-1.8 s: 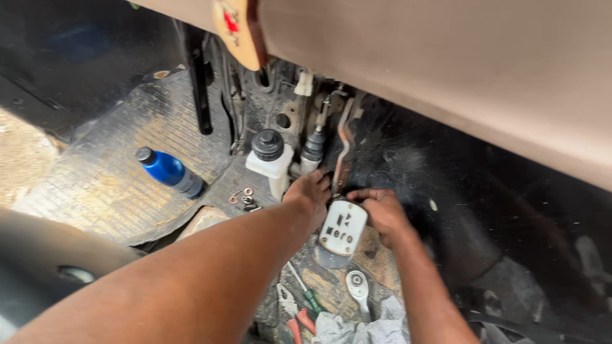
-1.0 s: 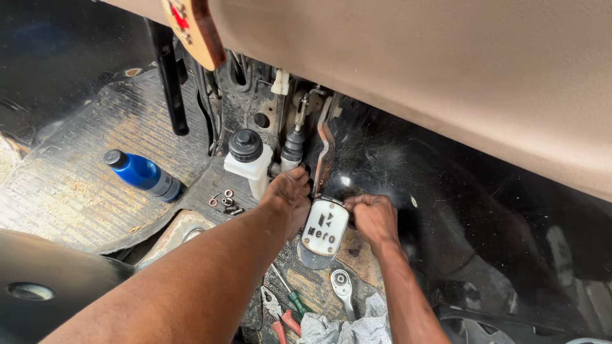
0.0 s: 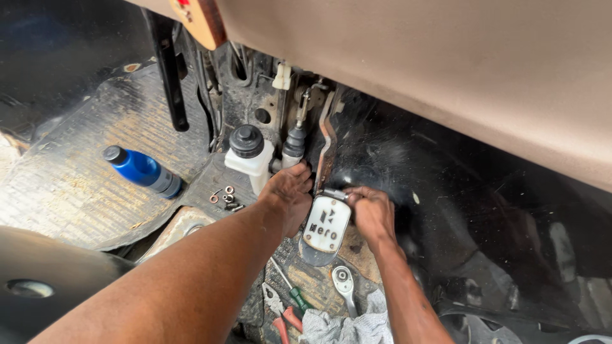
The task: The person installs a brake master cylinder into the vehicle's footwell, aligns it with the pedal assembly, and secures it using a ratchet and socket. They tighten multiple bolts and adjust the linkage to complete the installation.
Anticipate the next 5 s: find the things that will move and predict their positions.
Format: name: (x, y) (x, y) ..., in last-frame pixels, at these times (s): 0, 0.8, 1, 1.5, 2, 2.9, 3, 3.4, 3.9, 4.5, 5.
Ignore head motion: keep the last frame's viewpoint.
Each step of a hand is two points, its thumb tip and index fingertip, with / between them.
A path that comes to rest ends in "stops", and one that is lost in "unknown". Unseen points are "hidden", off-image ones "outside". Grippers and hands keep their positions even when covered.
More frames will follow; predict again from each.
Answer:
chrome ratchet wrench: (346, 290) (346, 290) (346, 290) (346, 290) (346, 290) (346, 290) (346, 290) (346, 290) (344, 269) (373, 222) (371, 243)
left hand: (306, 170)/(308, 172) (306, 165)/(306, 164) (306, 164)/(308, 168) (304, 168)/(307, 163) (305, 173)/(308, 173) (352, 224)/(362, 182) (364, 226)/(369, 180) (358, 205)/(349, 195) (350, 211)/(351, 197) (354, 210)/(350, 193) (356, 207)/(353, 194)
right hand: (355, 201)/(344, 197) (355, 202)/(347, 188) (356, 190)/(352, 201) (356, 187)/(355, 203) (351, 199)/(344, 197) (370, 177)/(348, 188) (378, 173)/(353, 186) (394, 167)/(359, 185) (343, 269)/(360, 256) (355, 215)/(353, 222) (380, 206)/(371, 196)

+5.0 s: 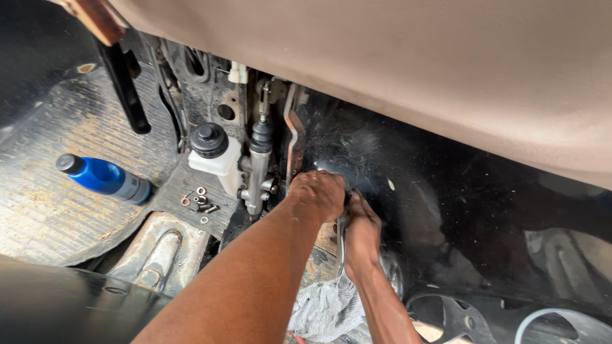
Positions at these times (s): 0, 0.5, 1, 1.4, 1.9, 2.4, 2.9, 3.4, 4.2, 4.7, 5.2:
chrome ratchet wrench: (341, 239) (342, 241) (345, 260) (356, 251) (352, 250) (370, 267) (341, 253) (332, 270) (333, 268) (324, 272) (341, 264)
right hand: (355, 198)/(347, 188) (353, 209)/(346, 198) (352, 199)/(359, 210) (332, 197)/(332, 212) (343, 188)/(334, 207) (369, 186)/(352, 201) (354, 193)/(332, 211) (347, 197)/(332, 214) (351, 196)/(330, 209) (344, 199)/(328, 206) (358, 190)/(333, 206)

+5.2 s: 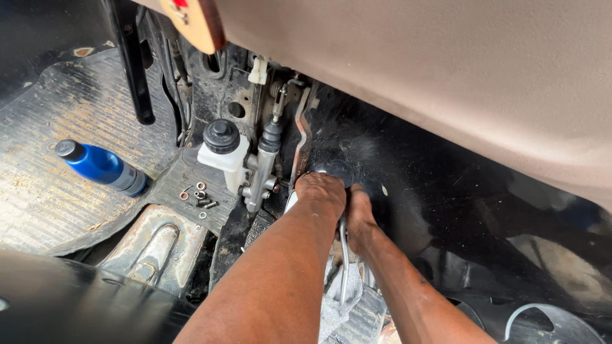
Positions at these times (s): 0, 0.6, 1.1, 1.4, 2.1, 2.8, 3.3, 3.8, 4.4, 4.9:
chrome ratchet wrench: (344, 251) (350, 251) (342, 247) (337, 254) (351, 243) (355, 247) (360, 227) (379, 190) (365, 199) (349, 217)
chrome socket with extension bar: hidden hidden hidden hidden hidden (306, 188) (304, 185) (305, 186) (329, 177) (353, 169)
left hand: (334, 198)/(329, 188) (333, 203)/(329, 184) (334, 198)/(330, 186) (332, 199)/(329, 192) (330, 206)/(328, 204) (356, 251)/(370, 199) (360, 225)/(364, 215) (377, 204)/(372, 184) (347, 224)/(347, 184) (330, 186)/(332, 153)
right hand: (354, 186)/(329, 201) (345, 198)/(328, 211) (350, 191)/(333, 198) (347, 199)/(327, 211) (343, 194)/(327, 205) (345, 177)/(331, 184) (336, 181)/(325, 189) (338, 182)/(332, 190) (335, 184)/(333, 190) (359, 174)/(355, 165)

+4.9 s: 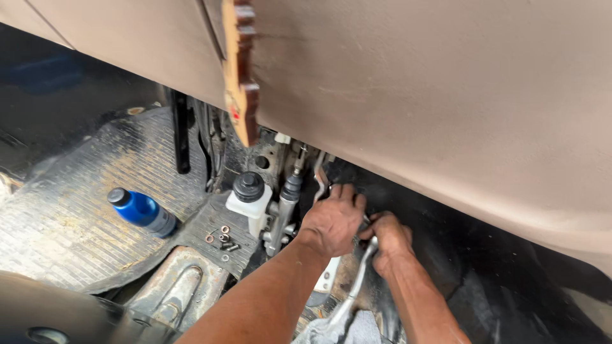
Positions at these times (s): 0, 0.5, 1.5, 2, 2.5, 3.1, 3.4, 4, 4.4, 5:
chrome ratchet wrench: (363, 268) (362, 276) (367, 288) (362, 276) (367, 276) (400, 243) (415, 220) (419, 209) (402, 237) (369, 320)
chrome socket with extension bar: (367, 221) (360, 218) (308, 206) (330, 218) (330, 221) (326, 219) (335, 223) (332, 219) (323, 252) (310, 307)
left hand: (345, 237)/(347, 205) (340, 222)/(343, 216) (339, 273)/(369, 231) (347, 316)/(367, 307) (364, 326)/(365, 319) (411, 266)/(401, 240) (424, 239)/(411, 223) (419, 240)/(406, 209) (354, 241)/(355, 219) (332, 227)/(328, 216)
right hand: (373, 225)/(369, 216) (373, 226)/(367, 215) (367, 208)/(352, 211) (353, 218)/(344, 217) (355, 221)/(342, 214) (371, 213)/(364, 206) (380, 203)/(375, 199) (370, 204)/(370, 205) (374, 216)/(378, 218) (355, 291)/(352, 286)

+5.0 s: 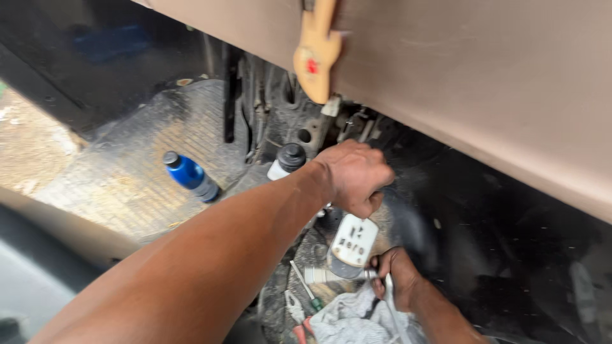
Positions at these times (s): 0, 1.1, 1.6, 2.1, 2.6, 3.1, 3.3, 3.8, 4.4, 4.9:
chrome ratchet wrench: (390, 296) hidden hidden hidden hidden (369, 305) stops
chrome socket with extension bar: (337, 274) (322, 305) stops
short steel banjo bolt: hidden hidden hidden (256, 220) (254, 223) (252, 225) (251, 227) (256, 220) (255, 221) (292, 219)
copper washer: hidden hidden hidden hidden (252, 205) (255, 222) (256, 229) (257, 220) (258, 220) hidden
left hand: (368, 199)/(365, 188) (215, 251)/(221, 243) (201, 251)/(207, 247) (254, 223)/(252, 220) (232, 219)/(226, 229) (229, 224)/(226, 225) (248, 230)/(245, 217) (251, 225)/(251, 223) (253, 226)/(252, 225) (258, 226)/(259, 217)
right hand: (379, 268)/(376, 263) (271, 205)/(265, 197) (275, 200)/(266, 186) (254, 219)/(257, 223) (253, 207)/(251, 202) (262, 210)/(259, 206) (264, 222)/(261, 220) (274, 215)/(269, 214) (262, 226)/(260, 215) (289, 225)/(289, 214)

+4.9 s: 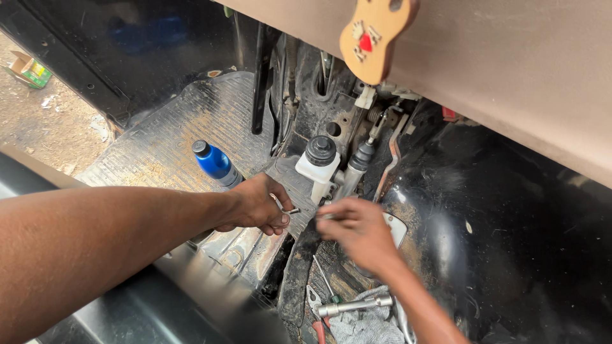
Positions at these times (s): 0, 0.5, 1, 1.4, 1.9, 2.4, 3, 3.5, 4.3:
short steel banjo bolt: (325, 217) (367, 219) hidden hidden hidden hidden hidden hidden hidden
left hand: (289, 223)/(290, 214) (293, 231)/(303, 230) (312, 232)/(307, 231) (317, 228)/(324, 213) (357, 227)/(357, 200) (357, 249)/(360, 202) stops
right hand: (322, 223)/(320, 213) (363, 225)/(364, 212) (396, 212)/(385, 209) (384, 198)/(371, 199) (380, 201)/(369, 204) (386, 210)/(377, 212) (385, 210)/(383, 209) (383, 213)/(376, 208) (381, 212)/(370, 206)

